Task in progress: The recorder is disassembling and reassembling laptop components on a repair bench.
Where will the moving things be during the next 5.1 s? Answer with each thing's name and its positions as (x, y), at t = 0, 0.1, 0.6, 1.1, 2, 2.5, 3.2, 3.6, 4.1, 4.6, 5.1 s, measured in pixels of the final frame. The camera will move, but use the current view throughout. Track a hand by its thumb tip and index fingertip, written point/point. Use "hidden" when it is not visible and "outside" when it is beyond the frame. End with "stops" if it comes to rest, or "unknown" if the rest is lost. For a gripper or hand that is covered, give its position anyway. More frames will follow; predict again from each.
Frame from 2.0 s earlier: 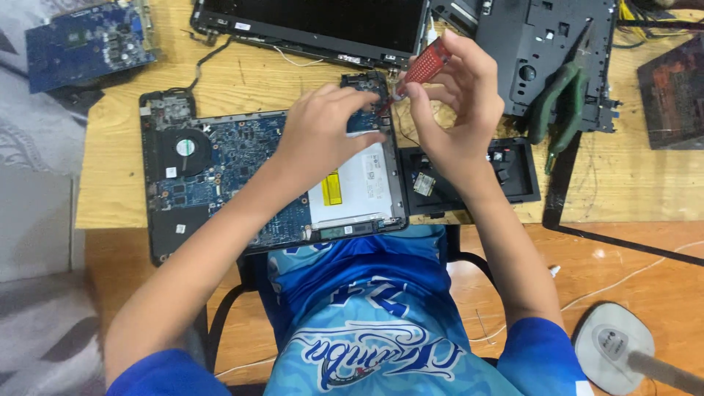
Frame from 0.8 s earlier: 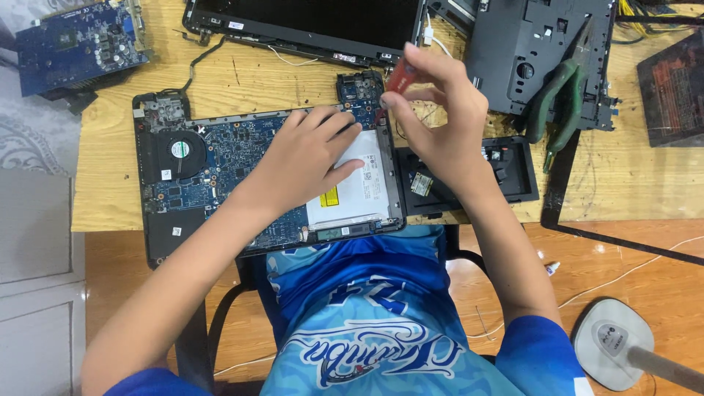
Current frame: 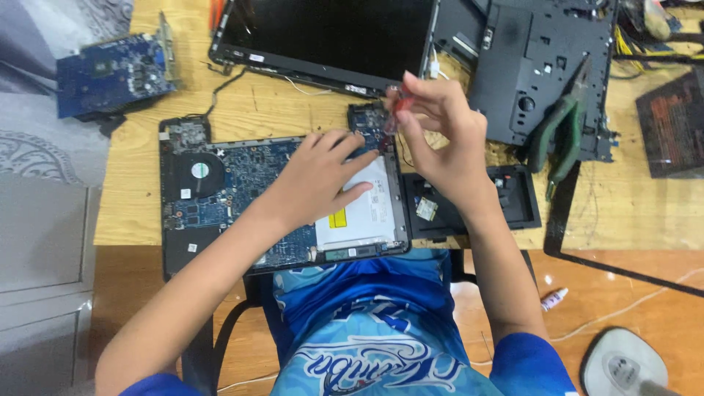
red-handled screwdriver: (399, 110) (403, 115) (409, 123) (406, 123) (412, 115) (411, 117) (405, 118) stops
left hand: (369, 188)/(373, 153) (369, 191)/(374, 155) (378, 194)/(380, 162) (370, 189)/(370, 160) (368, 179)/(368, 153) (373, 170)/(376, 156) (372, 171)/(376, 155) (371, 171)/(376, 155) (371, 171)/(373, 157) (370, 173)/(371, 156) (377, 162)/(378, 151)
right hand: (396, 114)/(408, 79) (395, 121)/(413, 90) (400, 130)/(419, 94) (402, 132)/(419, 101) (408, 121)/(437, 95) (407, 122)/(435, 97) (398, 126)/(419, 98) (393, 129)/(417, 100) (400, 126)/(409, 92) (394, 133)/(412, 106) (393, 128)/(415, 96)

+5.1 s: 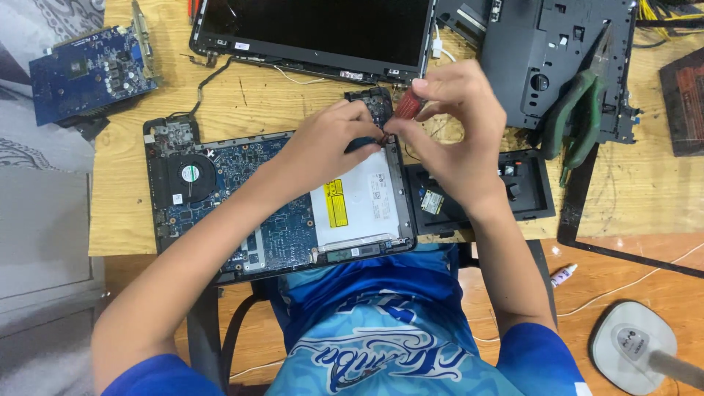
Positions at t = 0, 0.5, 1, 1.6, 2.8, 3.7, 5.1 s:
red-handled screwdriver: (405, 110) (405, 118) (497, 181) (533, 204) (570, 193) (338, 186) (256, 221)
left hand: (378, 152)/(379, 140) (378, 154)/(376, 132) (417, 199)/(415, 182) (431, 215)/(432, 209) (419, 249)/(419, 240) (270, 214)/(265, 207) (244, 238)/(236, 210)
right hand: (394, 118)/(419, 83) (399, 124)/(399, 87) (500, 173)/(529, 144) (542, 191)/(572, 170) (606, 181)/(637, 157) (335, 176)/(342, 154) (253, 222)/(268, 204)

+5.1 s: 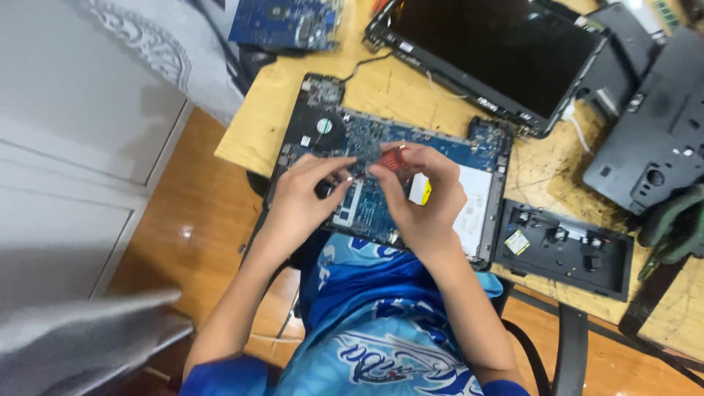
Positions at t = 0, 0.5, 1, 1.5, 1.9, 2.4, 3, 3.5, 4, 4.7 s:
red-handled screwdriver: (389, 164) (387, 156) (382, 156) (382, 158) (411, 153) (398, 157) (405, 157) (406, 157) (407, 157) (385, 159)
left hand: (347, 185)/(353, 158) (349, 185)/(360, 130) (355, 181)/(372, 130) (360, 180)/(377, 131) (369, 187)/(365, 175) (354, 187)/(357, 178) (352, 178)/(357, 167) (351, 182)/(358, 170) (356, 184)/(358, 175) (358, 185)/(356, 176)
right hand: (380, 167)/(415, 151) (383, 167)/(417, 141) (377, 168)/(409, 142) (377, 171)/(406, 146) (404, 161)/(448, 141) (391, 167)/(431, 142) (396, 168)/(439, 151) (398, 166)/(441, 148) (397, 168)/(439, 148) (379, 171)/(413, 147)

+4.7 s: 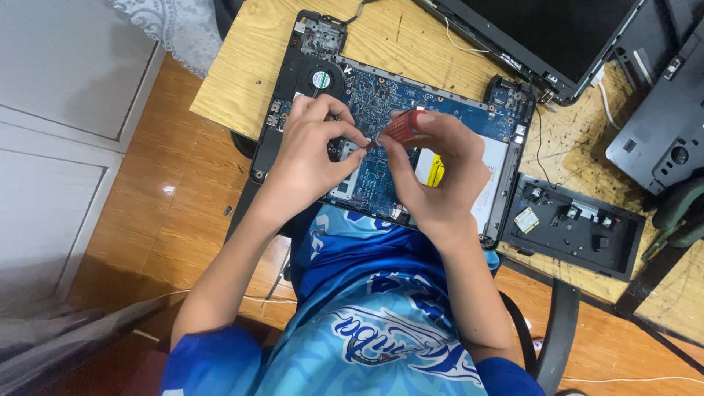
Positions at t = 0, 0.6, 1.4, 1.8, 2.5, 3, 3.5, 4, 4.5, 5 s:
red-handled screwdriver: (396, 128) (392, 125) (379, 124) (376, 118) (379, 117) (387, 125) (376, 122) (385, 129) (374, 124) (391, 128)
right hand: (387, 142)/(431, 115) (382, 139)/(420, 111) (362, 140)/(389, 103) (367, 139)/(388, 103) (380, 133)/(392, 99) (375, 135)/(395, 107) (383, 133)/(386, 99) (373, 141)/(396, 114) (374, 140)/(385, 112) (377, 136)/(406, 115)

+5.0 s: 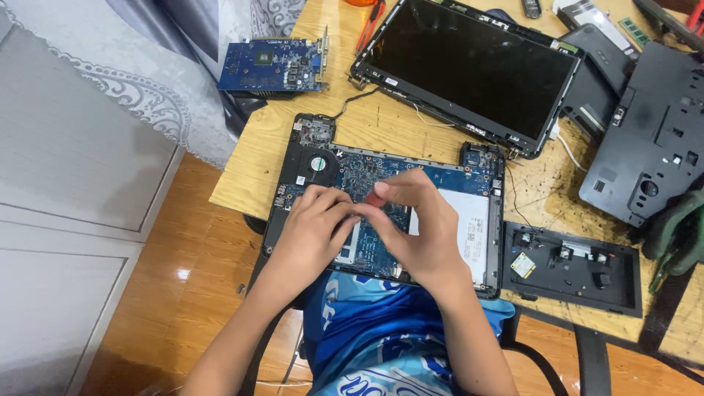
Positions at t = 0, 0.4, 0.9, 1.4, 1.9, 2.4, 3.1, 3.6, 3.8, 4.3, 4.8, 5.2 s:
red-handled screwdriver: (373, 199) (362, 195) (361, 203) (365, 193) (368, 191) (357, 195) (370, 190) (352, 201) (355, 200) (355, 196) (353, 192) (384, 191)
right hand: (363, 207)/(383, 188) (364, 202)/(366, 176) (365, 213)/(370, 188) (365, 201)/(379, 177) (372, 204)/(382, 178) (361, 205)/(364, 183) (364, 203)/(382, 180) (350, 216)/(358, 203) (347, 217)/(358, 203) (365, 211)/(359, 192) (358, 209)/(357, 187) (406, 264)/(447, 185)

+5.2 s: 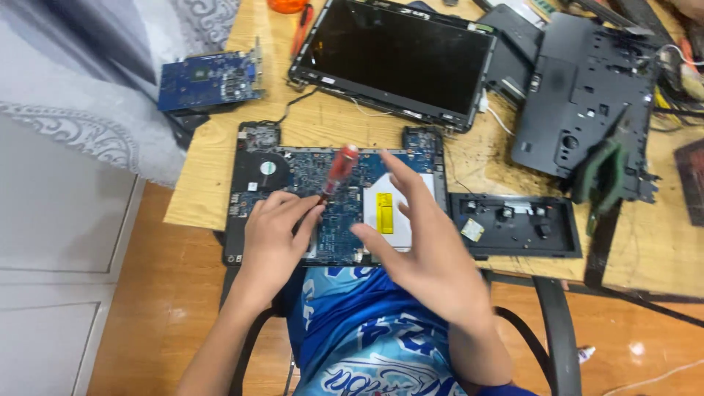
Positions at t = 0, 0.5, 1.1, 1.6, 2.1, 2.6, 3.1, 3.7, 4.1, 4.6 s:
red-handled screwdriver: (338, 174) (403, 177) (580, 217) (554, 215) (560, 210) (559, 207) (561, 208) (571, 216) (554, 222) (610, 238)
left hand: (319, 210)/(318, 199) (390, 239)/(386, 228) (477, 249)/(474, 226) (478, 271)/(475, 234) (492, 275)/(484, 217) (495, 268)/(479, 211) (492, 271)/(482, 212) (482, 279)/(477, 226) (474, 268)/(471, 230) (487, 273)/(499, 238)
right hand: (358, 232)/(382, 154) (504, 248)/(456, 215) (570, 219)/(629, 205) (541, 215)/(587, 206) (544, 213)/(590, 208) (543, 210)/(590, 203) (544, 212)/(592, 207) (564, 220)/(616, 219) (531, 224)/(577, 218) (597, 232)/(671, 249)

